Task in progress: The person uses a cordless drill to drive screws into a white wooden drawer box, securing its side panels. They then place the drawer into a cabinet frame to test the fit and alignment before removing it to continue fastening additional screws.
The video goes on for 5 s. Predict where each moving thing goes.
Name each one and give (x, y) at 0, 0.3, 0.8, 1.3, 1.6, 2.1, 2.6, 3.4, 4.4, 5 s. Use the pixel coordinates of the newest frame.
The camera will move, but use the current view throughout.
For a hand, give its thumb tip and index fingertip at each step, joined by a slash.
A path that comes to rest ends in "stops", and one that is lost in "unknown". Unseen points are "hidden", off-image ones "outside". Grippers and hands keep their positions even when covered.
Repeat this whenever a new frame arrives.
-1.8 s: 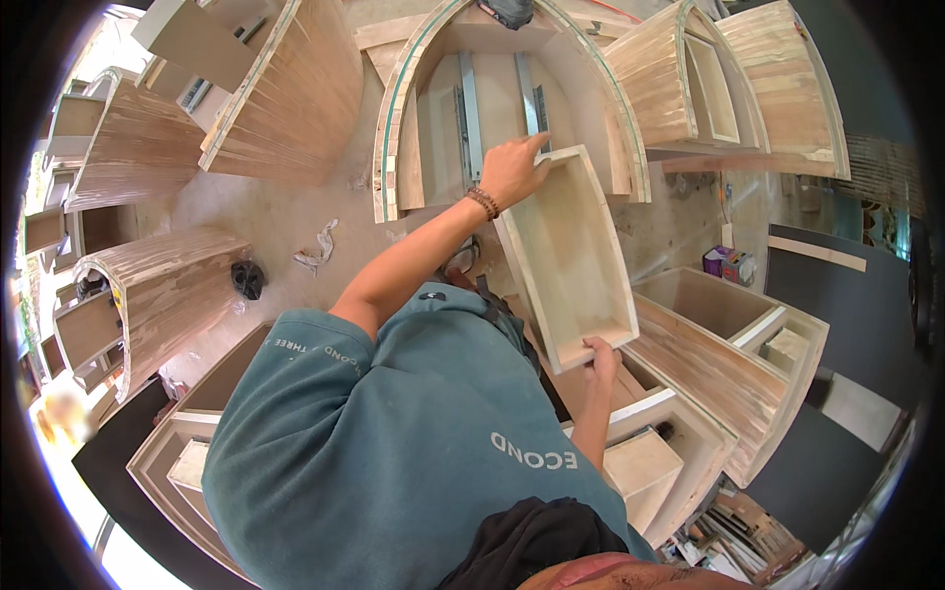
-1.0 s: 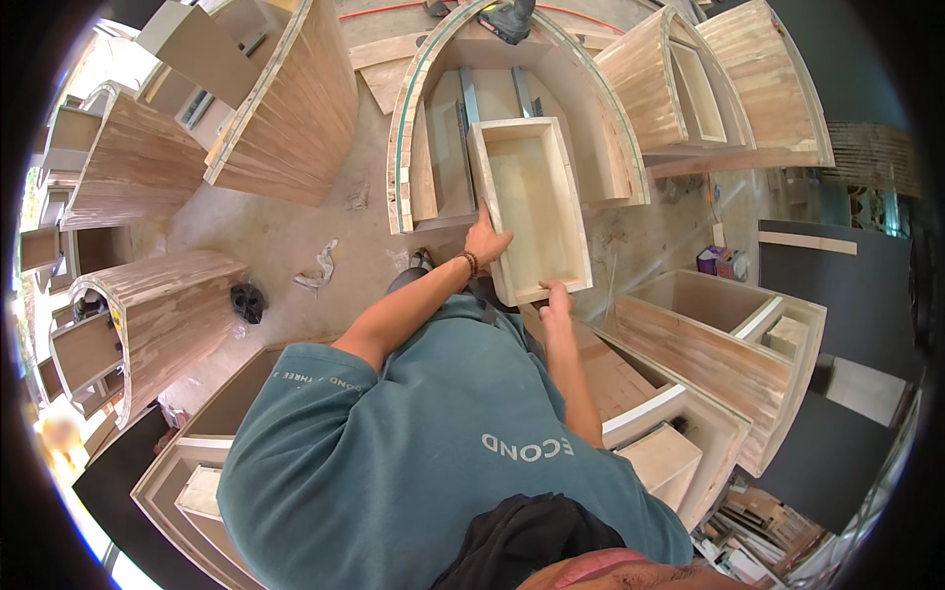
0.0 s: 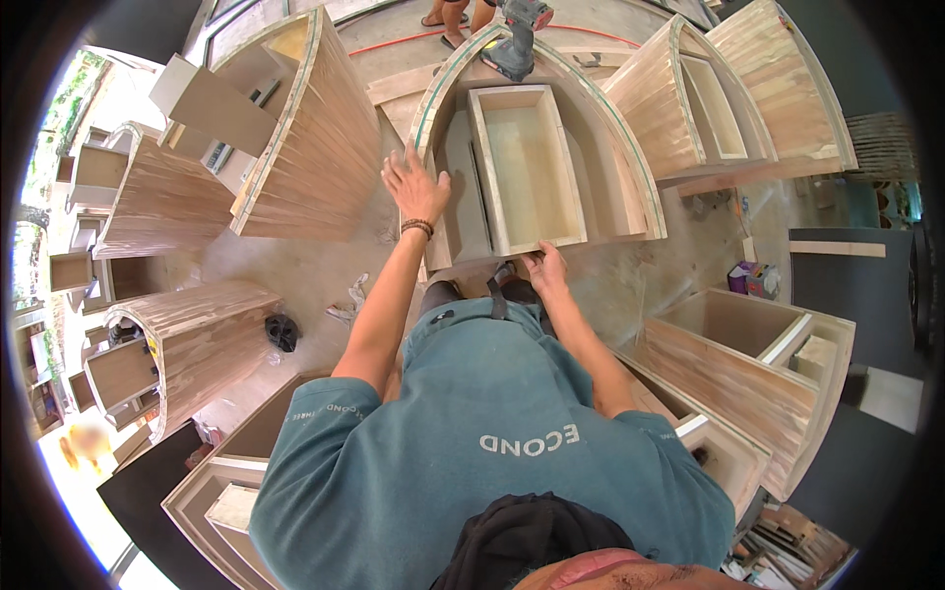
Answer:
gray and red cordless drill: (517, 37) (517, 37) (517, 37) (517, 37) (517, 37) (517, 37) (517, 37) outside (198, 187) (208, 173)
left hand: (442, 173)/(410, 142) (440, 177)/(396, 151) (436, 180)/(398, 161) (434, 179)/(393, 159) (433, 175)/(390, 156) (406, 232)/(377, 221) (407, 355)/(401, 360) (432, 381)/(429, 381) (217, 274)/(227, 268) (182, 97)/(206, 98)
right hand: (541, 242)/(537, 239) (533, 239)/(526, 239) (528, 244)/(530, 247) (521, 241)/(521, 246) (513, 233)/(511, 239) (520, 266)/(520, 277) (536, 61)/(556, 44) outside (200, 190)/(205, 162) (196, 167)/(210, 146)

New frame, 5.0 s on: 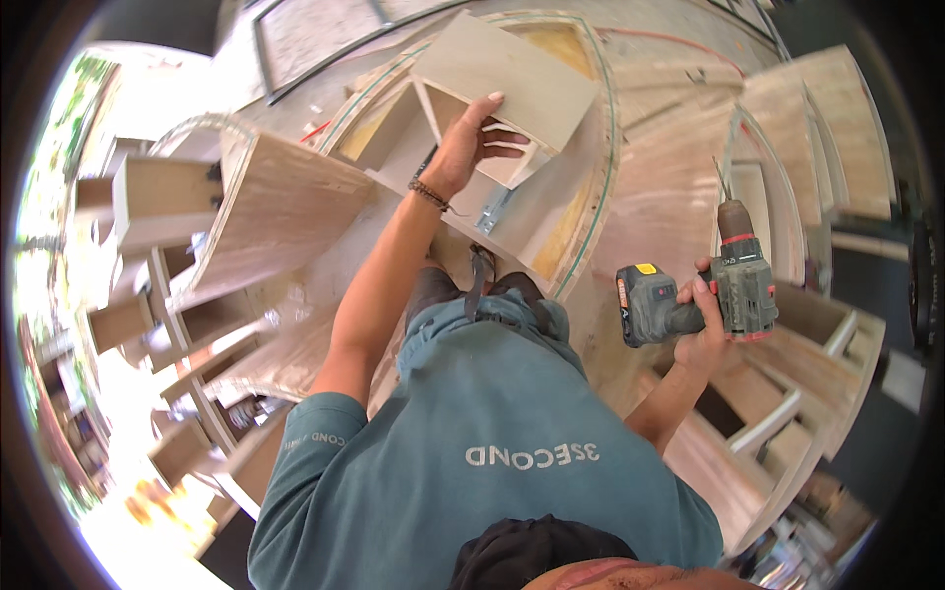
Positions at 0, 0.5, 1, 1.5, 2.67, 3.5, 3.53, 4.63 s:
white wooden drawer box: (499, 97) (504, 119) (475, 160) (473, 152) (477, 166) (480, 169) (479, 171) (477, 180)
gray and red cordless drill: (709, 292) (653, 397) (653, 354) (661, 257) (689, 226) (668, 215) (666, 215) (652, 231)
left hand: (493, 95)/(512, 107) (488, 103)/(509, 110) (448, 161)/(473, 173) (519, 134)/(522, 87) (529, 166)/(525, 103) (512, 191)/(540, 108) (509, 195)/(540, 111) (496, 209)/(534, 132)
right hand: (697, 283)/(717, 263) (661, 377)/(688, 368) (622, 324)/(668, 314) (607, 263)/(671, 214) (660, 239)/(688, 156) (629, 204)/(629, 136) (625, 201)/(627, 136) (607, 202)/(615, 141)

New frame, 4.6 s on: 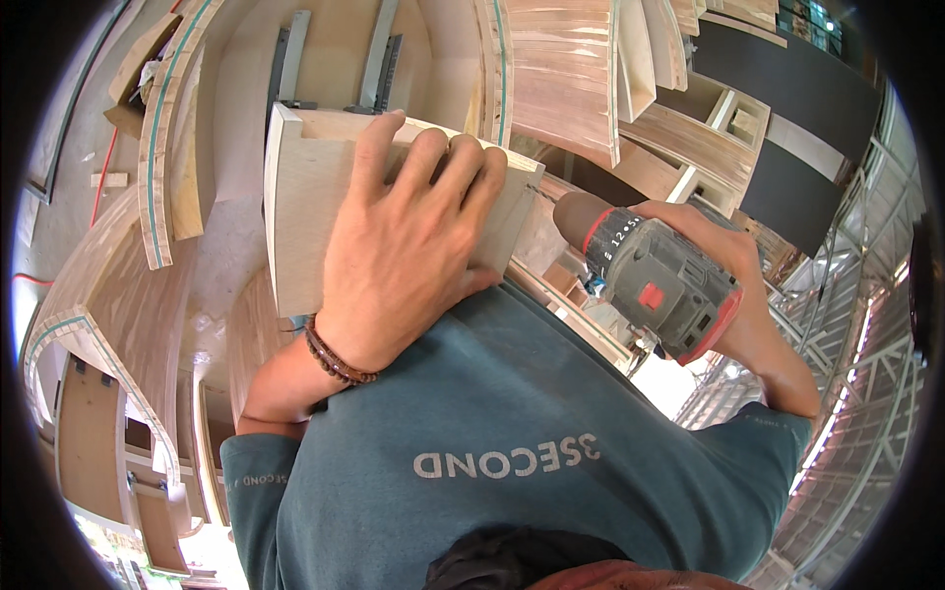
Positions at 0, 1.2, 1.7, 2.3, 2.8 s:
gray and red cordless drill: (653, 277) (660, 254) (678, 235) (680, 242) (677, 257)
left hand: (474, 270)/(489, 162) (483, 261)/(496, 145) stops
right hand: (639, 306)/(634, 211) (648, 305)/(651, 207) (662, 291)/(686, 202) (663, 293)/(680, 205) (655, 309)/(663, 217)

